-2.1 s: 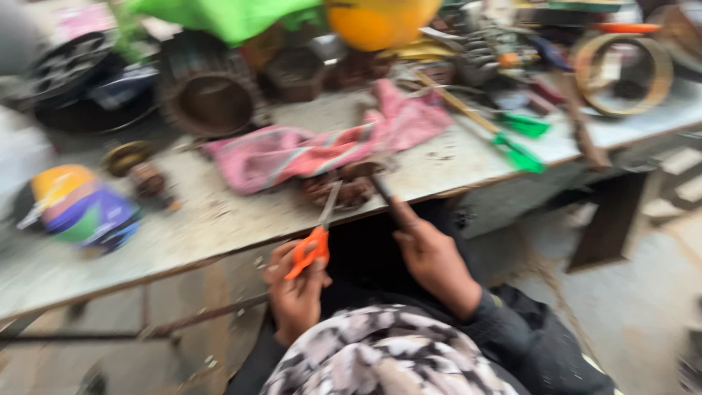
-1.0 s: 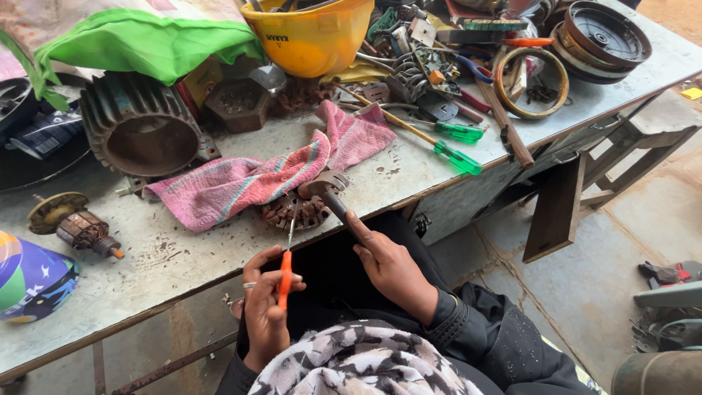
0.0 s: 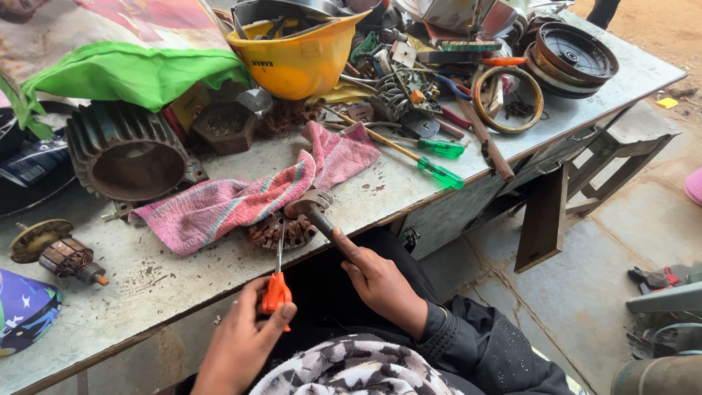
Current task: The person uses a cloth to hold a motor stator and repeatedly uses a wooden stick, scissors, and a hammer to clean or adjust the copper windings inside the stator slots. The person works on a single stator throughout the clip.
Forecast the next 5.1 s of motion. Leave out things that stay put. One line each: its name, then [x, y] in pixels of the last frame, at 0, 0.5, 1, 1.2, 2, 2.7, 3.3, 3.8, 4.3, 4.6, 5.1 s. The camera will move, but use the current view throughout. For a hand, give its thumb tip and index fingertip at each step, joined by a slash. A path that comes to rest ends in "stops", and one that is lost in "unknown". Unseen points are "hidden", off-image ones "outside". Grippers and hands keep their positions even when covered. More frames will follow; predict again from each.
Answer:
orange-handled scissors: [278, 276] [276, 285] [274, 292] [281, 292] [275, 292] [265, 288] [276, 281] [271, 287] [286, 290] [273, 289] [274, 290]
left hand: [295, 299]/[267, 283] [282, 308]/[290, 299] [263, 315]/[267, 301] [264, 313]/[278, 308] [272, 311]/[266, 294] [261, 314]/[258, 304] [286, 309]/[284, 291] [251, 350]/[279, 304] [287, 329]/[272, 298] [256, 318]/[271, 288] [268, 309]/[280, 290]
right hand: [345, 267]/[336, 226] [348, 275]/[336, 232] [350, 278]/[337, 236] stops

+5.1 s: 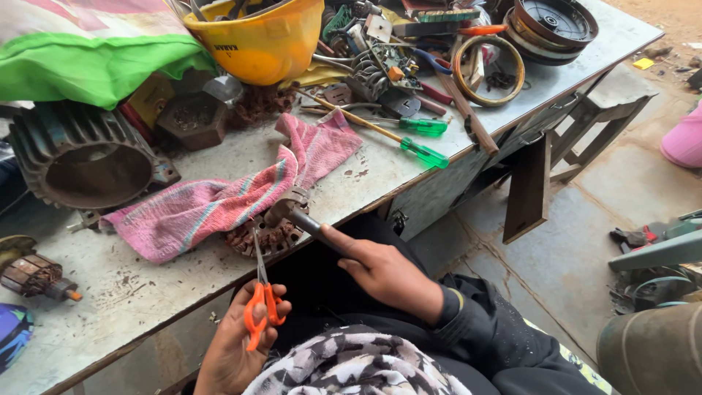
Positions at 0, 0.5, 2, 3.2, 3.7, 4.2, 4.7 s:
orange-handled scissors: [263, 285] [277, 312] [335, 271] [334, 253] [322, 256] [326, 230] [326, 249]
metal claw hammer: [320, 233] [369, 165] [385, 176] stops
pink striped cloth: [241, 197] [241, 197] [270, 173] [259, 179] [257, 178] [254, 175] [255, 172]
round stator with copper windings: [263, 233] [263, 233] [280, 215] [279, 209] stops
left hand: [259, 305]/[270, 285] [280, 345]/[275, 315] [293, 188]/[277, 159] [279, 182]/[248, 167] [270, 183]/[244, 171] stops
right hand: [344, 266]/[326, 224] [388, 192]/[373, 162] [349, 302]/[323, 287] [341, 274]/[349, 244] [327, 276]/[334, 250] [336, 248]/[334, 217] [336, 271]/[336, 254]

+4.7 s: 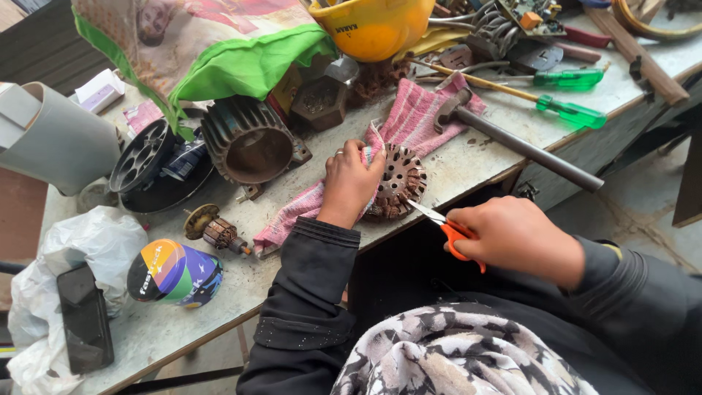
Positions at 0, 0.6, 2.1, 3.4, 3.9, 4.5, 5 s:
orange-handled scissors: [444, 223] [450, 235] [445, 221] [446, 247] [459, 229] [449, 225] [440, 224]
left hand: [382, 155]/[360, 146] [385, 158]/[363, 148] [389, 157]/[370, 141] [391, 149]/[373, 132] [393, 150]/[376, 136] [390, 150]/[373, 137] [385, 150]/[369, 136]
right hand: [456, 245]/[455, 228] [462, 247]/[447, 258] [469, 224]/[441, 246] [454, 276]/[450, 252] [466, 249]/[459, 249] [452, 242]/[449, 244] [441, 250]/[448, 227]

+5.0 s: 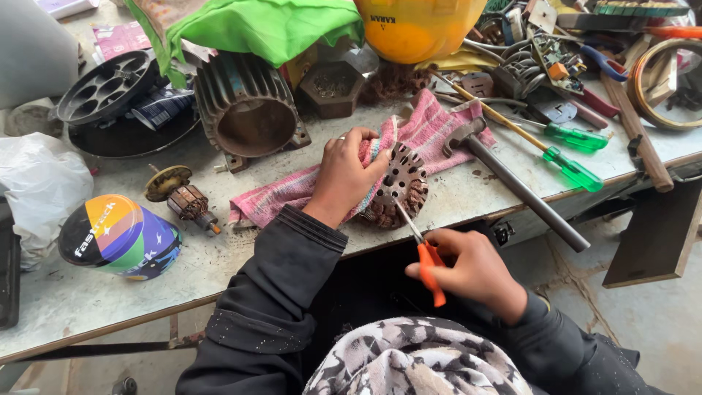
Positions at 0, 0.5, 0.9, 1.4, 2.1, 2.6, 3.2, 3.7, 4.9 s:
orange-handled scissors: [421, 244] [412, 236] [414, 237] [430, 258] [435, 215] [413, 177] [427, 174] [432, 191] [429, 245]
pink striped cloth: [375, 149] [371, 144] [372, 142] [376, 144] [352, 163] [352, 163] [352, 163] [352, 163] [371, 154]
left hand: [386, 156]/[372, 137] [383, 150]/[370, 131] [386, 149]/[373, 129] [391, 149]/[378, 133] [411, 191]/[406, 168] [410, 177]/[403, 174] [425, 174]/[415, 172] [420, 184]/[431, 178] [388, 145]/[368, 138]
right hand: [417, 271]/[427, 249] [402, 265]/[422, 245] [414, 259]/[430, 240] [425, 288]/[433, 261] [421, 242]/[444, 201] [414, 213]/[435, 173] [425, 206]/[442, 162] [480, 206]/[464, 188] [434, 271]/[435, 253]

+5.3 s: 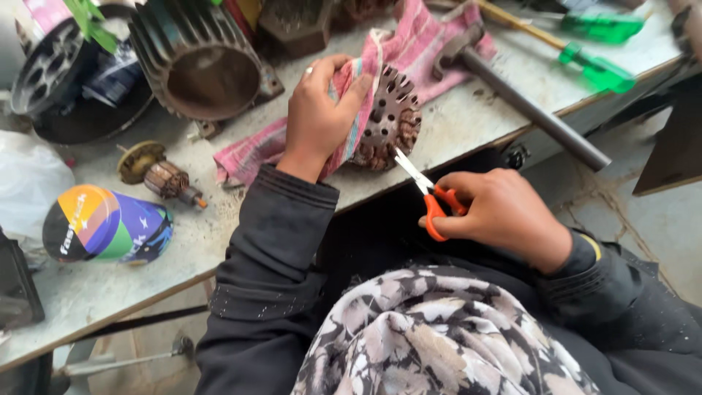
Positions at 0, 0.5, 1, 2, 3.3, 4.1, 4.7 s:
orange-handled scissors: [427, 189] [415, 182] [430, 192] [421, 178] [447, 195] [442, 195] [429, 197]
pink striped cloth: [354, 88] [355, 84] [355, 87] [356, 81] [367, 97] [368, 91] [368, 80]
round stator with copper windings: [381, 121] [380, 118] [383, 122] [385, 117] [395, 135] [392, 132] [386, 127]
left hand: [366, 76]/[349, 60] [362, 74]/[348, 60] [366, 77]/[355, 66] [365, 75]/[350, 57] [381, 88]/[372, 78] [374, 85]/[366, 73] [367, 82]/[361, 66]
right hand: [430, 222]/[441, 191] [420, 208]/[428, 181] [433, 220]/[428, 211] [427, 211]/[438, 181] [459, 208]/[444, 216] [455, 213]/[435, 213] [435, 214]/[423, 217]

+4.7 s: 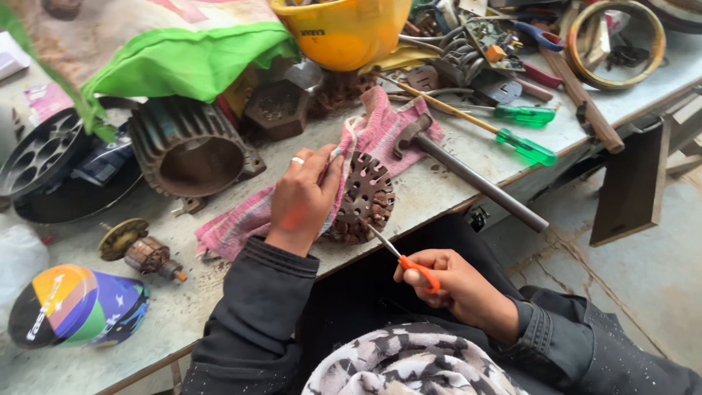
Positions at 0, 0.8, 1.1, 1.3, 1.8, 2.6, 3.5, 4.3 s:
orange-handled scissors: [401, 259] [408, 255] [403, 255] [401, 252] [401, 249] [407, 244] [433, 223] [382, 269]
pink striped cloth: [340, 159] [339, 167] [342, 167] [339, 165] [337, 168] [344, 165] [333, 168] [305, 187]
round stator with copper windings: [358, 199] [362, 199] [362, 198] [361, 198] [362, 200] [362, 202] [348, 194] [337, 193]
left hand: [339, 160]/[334, 147] [354, 159]/[337, 155] [353, 160]/[340, 158] [352, 160]/[339, 160] [349, 161]/[338, 156] [350, 162]/[342, 154] [353, 187]/[346, 166] [382, 257]/[392, 230]
right hand: [408, 276]/[398, 279] [413, 279]/[405, 269] [406, 280]/[398, 267] [413, 278]/[395, 270] [413, 267]/[393, 270] [419, 262]/[419, 273] [421, 256]/[439, 230] [418, 309]/[422, 270]

